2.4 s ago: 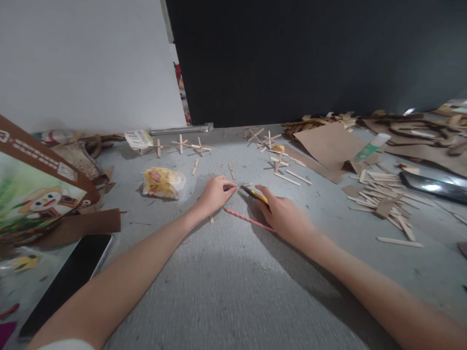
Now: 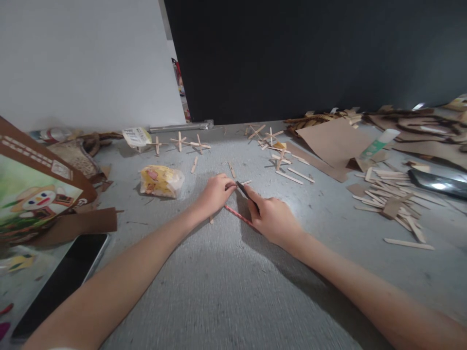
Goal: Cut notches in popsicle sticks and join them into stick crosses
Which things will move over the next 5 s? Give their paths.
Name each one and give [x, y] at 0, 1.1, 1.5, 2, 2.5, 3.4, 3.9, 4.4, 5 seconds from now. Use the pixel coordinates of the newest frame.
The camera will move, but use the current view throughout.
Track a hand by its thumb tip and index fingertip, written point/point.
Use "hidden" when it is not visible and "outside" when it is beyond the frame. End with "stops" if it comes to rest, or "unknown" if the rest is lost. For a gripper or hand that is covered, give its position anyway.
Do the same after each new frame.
yellow utility knife: [249, 196] [247, 195] [247, 195] [247, 195] [246, 195] [245, 195] [246, 195] [250, 192] [260, 188]
wooden popsicle stick: [242, 184] [241, 183] [241, 183] [241, 183] [242, 183] [241, 184] [240, 183] [238, 182] [230, 166]
left hand: [233, 186]/[238, 191] [234, 186]/[238, 188] [234, 186]/[237, 188] [234, 186]/[237, 188] [234, 186]/[237, 190] [234, 186]/[238, 190] [234, 186]/[238, 189] [235, 185]/[238, 189] [227, 172]/[227, 173]
right hand: [252, 204]/[243, 188] [253, 208]/[246, 188] [253, 207]/[246, 188] [253, 207]/[246, 188] [252, 208]/[245, 188] [250, 210]/[245, 189] [251, 210]/[245, 189] [255, 206]/[249, 188] [259, 194]/[261, 176]

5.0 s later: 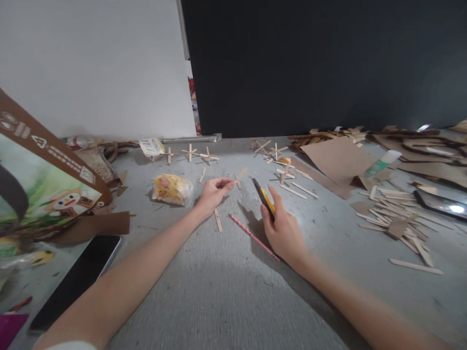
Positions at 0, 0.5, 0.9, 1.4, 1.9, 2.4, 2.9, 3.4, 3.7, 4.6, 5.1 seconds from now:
yellow utility knife: [266, 200] [264, 199] [261, 201] [261, 201] [261, 202] [268, 203] [269, 201] [272, 195] [268, 194] [267, 195] [278, 203]
wooden popsicle stick: [237, 177] [242, 180] [244, 181] [245, 181] [244, 182] [240, 182] [243, 181] [249, 204] [250, 206] [210, 174] [209, 174]
left hand: [234, 183]/[234, 183] [241, 184]/[237, 186] [243, 186]/[241, 185] [242, 186]/[241, 187] [239, 188]/[242, 189] [237, 185]/[237, 188] [239, 183]/[236, 187] [250, 196]/[246, 202] [254, 196]/[249, 201] [216, 168]/[223, 181] [214, 165]/[217, 179]
right hand: [264, 206]/[267, 189] [262, 208]/[259, 192] [261, 209]/[255, 193] [261, 209]/[256, 192] [260, 206]/[255, 193] [266, 199]/[259, 191] [266, 200]/[260, 189] [256, 202]/[263, 209] [255, 204]/[267, 217] [268, 202]/[269, 201] [218, 227]/[224, 222]

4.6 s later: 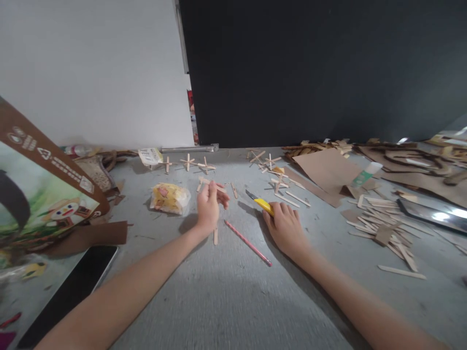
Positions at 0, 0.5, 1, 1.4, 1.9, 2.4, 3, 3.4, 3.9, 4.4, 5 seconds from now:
yellow utility knife: [263, 205] [272, 213] stops
wooden popsicle stick: [209, 184] [207, 183] [207, 184] [209, 181] [214, 184] [221, 187] [225, 189] [227, 191] [229, 190] [234, 194] [233, 193]
left hand: [215, 179]/[222, 191] [212, 175]/[216, 188] [210, 176]/[214, 189] [223, 180]/[220, 190] [229, 187]/[223, 194] [229, 197]/[225, 190] [229, 198]/[232, 187] [230, 200]/[233, 188] [230, 199]/[233, 192] [233, 203]/[239, 197] [237, 202]/[236, 200]
right hand: [265, 211]/[266, 210] [216, 236]/[222, 231] [227, 241]/[229, 241] [234, 191]/[238, 190] [241, 188]/[239, 188] [237, 202]/[229, 197] [238, 200]/[229, 199] [237, 200]/[228, 199] [237, 201]/[239, 205] [237, 202]/[241, 212] [241, 197]/[240, 203]

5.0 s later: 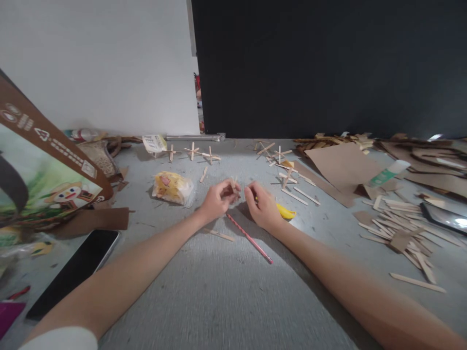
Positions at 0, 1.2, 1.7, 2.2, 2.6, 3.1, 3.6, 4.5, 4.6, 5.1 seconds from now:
wooden popsicle stick: [236, 186] [224, 178] [224, 179] [236, 185] [237, 184] [236, 184] [235, 187] [234, 198] [234, 198] [239, 195]
wooden popsicle stick: hidden hidden hidden [265, 178] [268, 176] [267, 175] [263, 175] [250, 177] [251, 176] [252, 171]
wooden popsicle stick: [222, 235] [213, 230] [219, 210] [244, 180] [243, 177] [243, 176] [240, 176] [225, 176] [223, 178] hidden
left hand: [240, 195]/[239, 193] [235, 180]/[225, 181] [235, 181]/[225, 182] [241, 189]/[236, 181] [240, 189]/[238, 180] [238, 189]/[237, 183] [234, 187]/[238, 193] [226, 178]/[228, 185] [220, 180]/[223, 184] [230, 200]/[232, 201]
right hand: [244, 190]/[243, 197] [220, 240]/[221, 240] [223, 227]/[230, 226] [247, 184]/[260, 191] [247, 182]/[256, 188] [245, 182]/[256, 188] [242, 185]/[258, 188] [248, 187]/[242, 177] [247, 187]/[242, 173] [253, 181]/[252, 181]

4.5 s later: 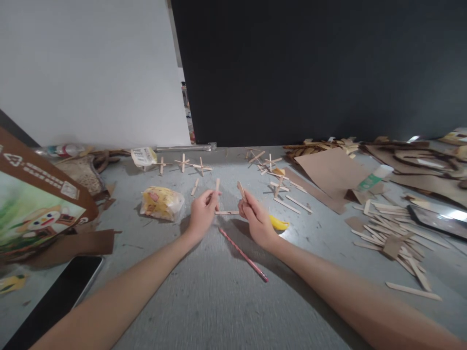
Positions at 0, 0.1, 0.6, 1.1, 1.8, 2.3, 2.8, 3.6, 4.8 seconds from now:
wooden popsicle stick: [227, 213] [227, 213] [232, 210] [228, 196] [234, 199] [235, 197] [226, 195] [195, 188] [228, 197]
wooden popsicle stick: [242, 192] [242, 190] [242, 186] [242, 186] [239, 188] [233, 198] [223, 197] [199, 186] [231, 202]
wooden popsicle stick: [217, 190] [215, 191] hidden hidden [202, 205] [202, 205] [206, 205] [214, 204] [237, 192]
left hand: [218, 191]/[221, 198] [213, 193]/[216, 197] [223, 213]/[225, 215] [226, 198]/[227, 202] [233, 201]/[232, 206] [233, 198]/[227, 199] [225, 192]/[223, 196] [201, 179]/[201, 184] [234, 201]/[233, 205]
right hand: [240, 201]/[233, 190] [239, 202]/[234, 187] [245, 196]/[244, 194] [249, 196]/[243, 187] [244, 195]/[243, 196] [237, 204]/[238, 207] [235, 208]/[237, 207] [229, 210]/[222, 207] [247, 194]/[246, 198]

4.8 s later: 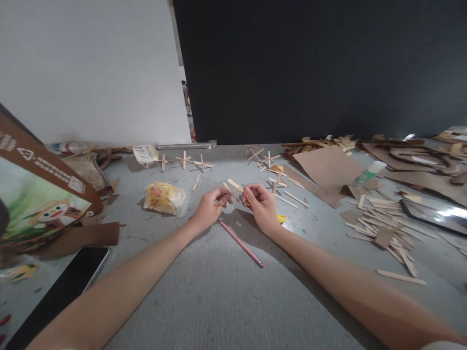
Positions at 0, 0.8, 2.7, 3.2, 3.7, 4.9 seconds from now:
wooden popsicle stick: [231, 196] [222, 185] hidden hidden hidden [230, 196]
wooden popsicle stick: [236, 186] [240, 186] [234, 195] [234, 195] [232, 197] [238, 194]
left hand: [233, 195]/[232, 199] [227, 187]/[223, 190] [232, 197]/[227, 194] unknown

